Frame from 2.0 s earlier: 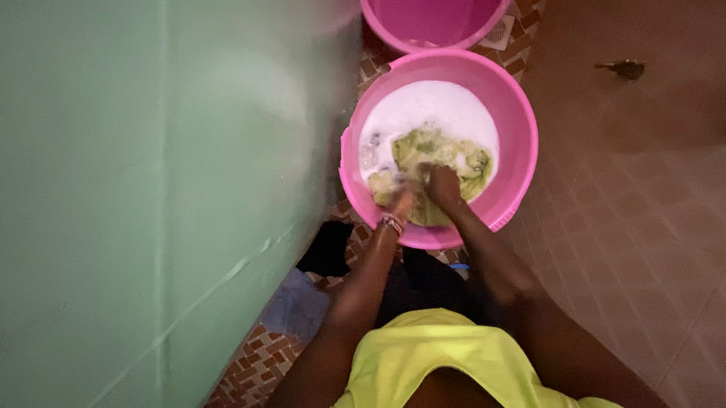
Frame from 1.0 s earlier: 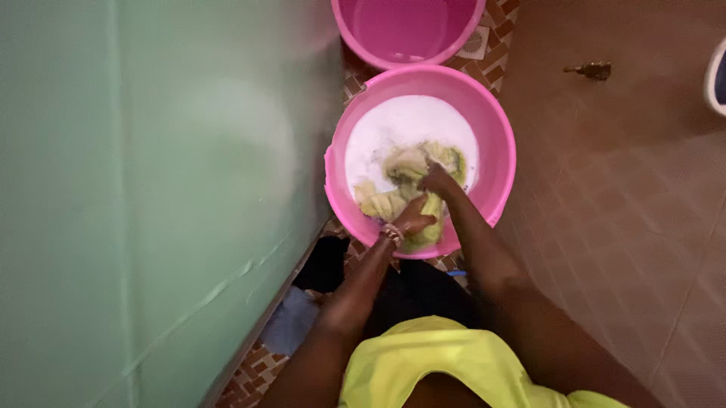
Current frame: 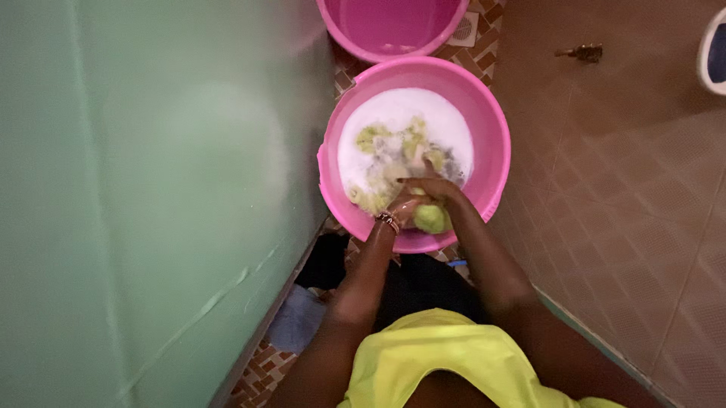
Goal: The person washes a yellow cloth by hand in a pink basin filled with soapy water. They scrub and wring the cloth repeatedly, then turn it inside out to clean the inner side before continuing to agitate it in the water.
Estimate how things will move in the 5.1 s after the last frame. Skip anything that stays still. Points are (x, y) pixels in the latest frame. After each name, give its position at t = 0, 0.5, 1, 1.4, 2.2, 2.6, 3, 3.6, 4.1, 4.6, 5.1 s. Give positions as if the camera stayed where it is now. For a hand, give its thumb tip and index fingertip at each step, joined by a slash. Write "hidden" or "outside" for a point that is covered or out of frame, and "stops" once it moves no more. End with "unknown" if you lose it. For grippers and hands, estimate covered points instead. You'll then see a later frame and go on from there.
yellow cloth: (408, 176) (408, 184) (402, 190) (407, 203) (412, 170) (413, 180) (405, 198) (393, 186) (394, 186) (388, 187) (414, 191)
left hand: (432, 193)/(423, 176) (409, 179)/(406, 178) (411, 176)/(408, 173) (412, 180)/(409, 176) (415, 167)/(419, 164) (413, 141)/(404, 136) (396, 139)/(394, 151) (392, 145)/(397, 169) (393, 154)/(396, 150) (392, 174)/(403, 177) (372, 160)/(396, 165)
right hand: (412, 181)/(410, 174) (384, 214)/(377, 209) (400, 172)/(420, 156) (406, 185)/(397, 165) (435, 145)/(416, 139) (413, 151)/(428, 132) (388, 175)/(392, 172) (402, 151)/(408, 163) (404, 151)/(406, 166) (405, 186)/(424, 162) (357, 223)/(366, 207)

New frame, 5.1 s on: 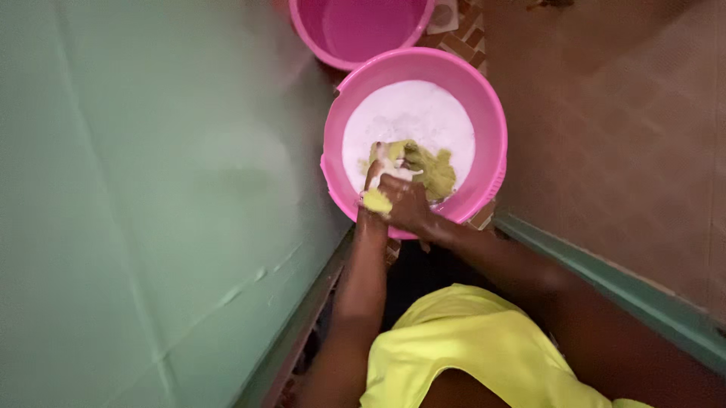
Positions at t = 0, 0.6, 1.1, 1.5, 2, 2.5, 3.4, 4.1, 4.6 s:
yellow cloth: (417, 170) (396, 181) (416, 187) (402, 186) (413, 173) (412, 173) (412, 168) (420, 170) (402, 159)
left hand: (374, 154)/(400, 154) (424, 177)/(409, 176) (381, 169)/(399, 171) (393, 181)/(392, 187) (402, 181)/(401, 181) (401, 174)/(408, 175) (424, 194)/(420, 187) (404, 186)/(404, 183) (416, 187)/(413, 181)
right hand: (365, 207)/(371, 191) (402, 172)/(406, 163) (384, 227)/(373, 204) (407, 172)/(410, 171) (401, 196)/(403, 172) (384, 216)/(375, 190) (402, 182)/(404, 165) (380, 194)/(378, 188) (397, 161)/(408, 152)

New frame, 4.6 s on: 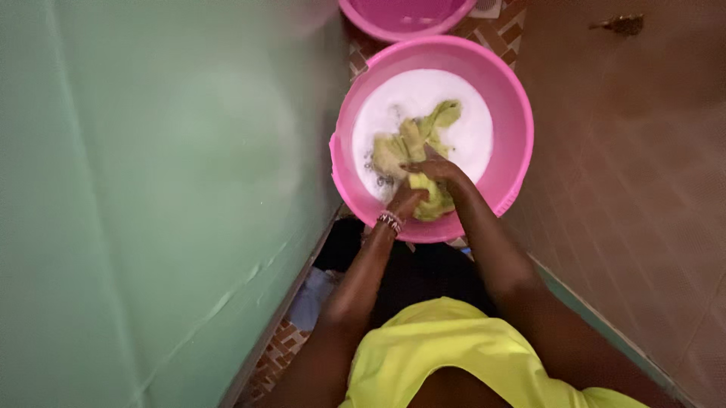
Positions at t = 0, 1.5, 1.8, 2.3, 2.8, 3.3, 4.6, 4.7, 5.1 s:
yellow cloth: (417, 154) (425, 178) (414, 168) (432, 179) (452, 183) (447, 188) (422, 178) stops
left hand: (425, 189)/(422, 178) (402, 147)/(403, 144) (398, 148)/(403, 146) (442, 155)/(442, 131) (448, 152)/(441, 133) (432, 145)/(435, 140) (431, 139)/(431, 136) (437, 157)/(437, 151) (387, 139)/(412, 155)
right hand: (413, 157)/(425, 146) (380, 215)/(385, 192) (421, 150)/(423, 157) (458, 146)/(456, 129) (492, 151)/(469, 140) (457, 163)/(450, 132) (404, 151)/(422, 125) (414, 148)/(439, 118) (387, 209)/(377, 188)

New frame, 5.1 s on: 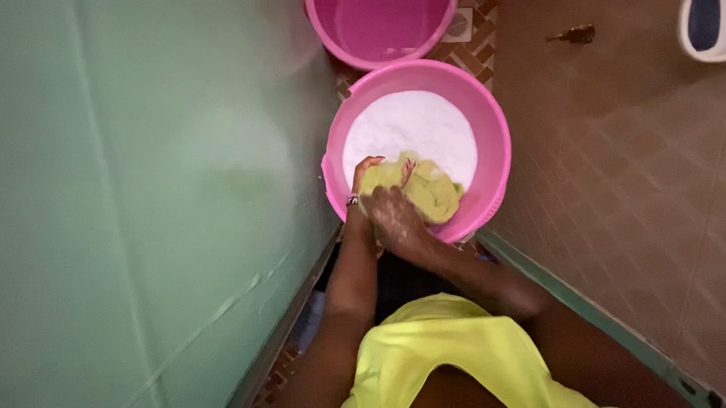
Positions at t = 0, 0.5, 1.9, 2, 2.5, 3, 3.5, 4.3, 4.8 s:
yellow cloth: (415, 185) (405, 182) (409, 182) (406, 180) (416, 188) (410, 187) (396, 182) (412, 189) (405, 182)
left hand: (375, 155)/(401, 168) (391, 168)/(387, 170) (426, 206)/(416, 187) (427, 208)/(420, 194) (404, 183)/(404, 178) (378, 196)/(380, 181) (380, 191)/(380, 180) (399, 190)/(402, 185) (393, 175)/(396, 171)
right hand: (379, 219)/(369, 200) (415, 159)/(428, 171) (406, 184)/(429, 165) (415, 183)/(425, 166) (376, 216)/(376, 199) (453, 191)/(461, 192) (413, 205)/(432, 205) (378, 236)/(375, 215) (410, 176)/(410, 171)

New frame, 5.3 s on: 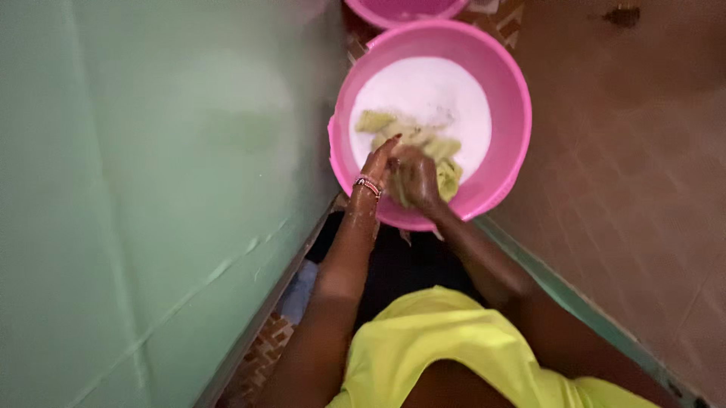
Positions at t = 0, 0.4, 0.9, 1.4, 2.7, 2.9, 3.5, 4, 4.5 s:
yellow cloth: (417, 153) (413, 146) (412, 144) (416, 151) (414, 161) (423, 159) (434, 159) (431, 168) (423, 170)
left hand: (396, 143)/(401, 148) (412, 156)/(413, 157) (423, 169)/(422, 166) (406, 136)/(411, 135) (418, 118)/(419, 114) (425, 119)/(428, 113) (437, 122)/(436, 116) (438, 127)/(442, 108) (433, 115)/(434, 109)
right hand: (400, 159)/(393, 155) (400, 169)/(407, 158) (407, 146)/(424, 125) (386, 199)/(388, 173) (412, 133)/(422, 135) (434, 111)/(419, 114) (468, 137)/(461, 123) (452, 161)/(468, 133) (465, 152)/(475, 138)

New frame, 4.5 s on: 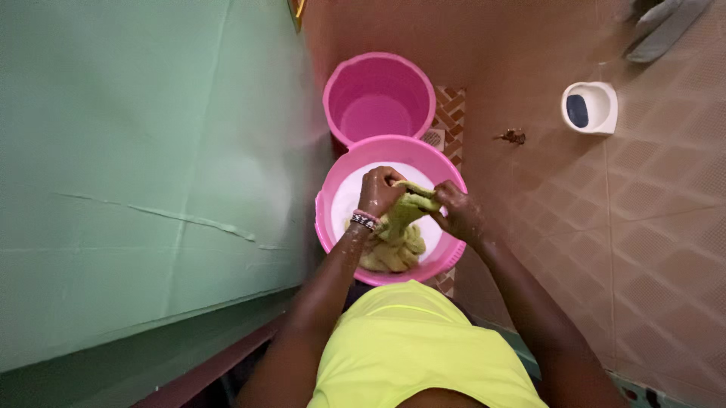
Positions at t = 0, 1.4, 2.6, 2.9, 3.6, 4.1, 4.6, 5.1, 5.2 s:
yellow cloth: (399, 229) (397, 238) (390, 230) (396, 221) (401, 212) (397, 215) (396, 218) (391, 232) (394, 231)
left hand: (401, 188)/(401, 184) (372, 143)/(389, 161) (385, 158)/(395, 166) (389, 160)/(399, 167) (390, 168)/(396, 166) (389, 178)/(388, 177) (376, 163)/(383, 172) (377, 163)/(390, 176) (384, 165)/(395, 172)
right hand: (427, 210)/(432, 200) (379, 173)/(382, 169) (386, 163)/(391, 170) (410, 148)/(403, 164) (421, 173)/(420, 174) (416, 189)/(413, 185) (398, 189)/(404, 183) (380, 182)/(387, 188) (378, 187)/(385, 190)

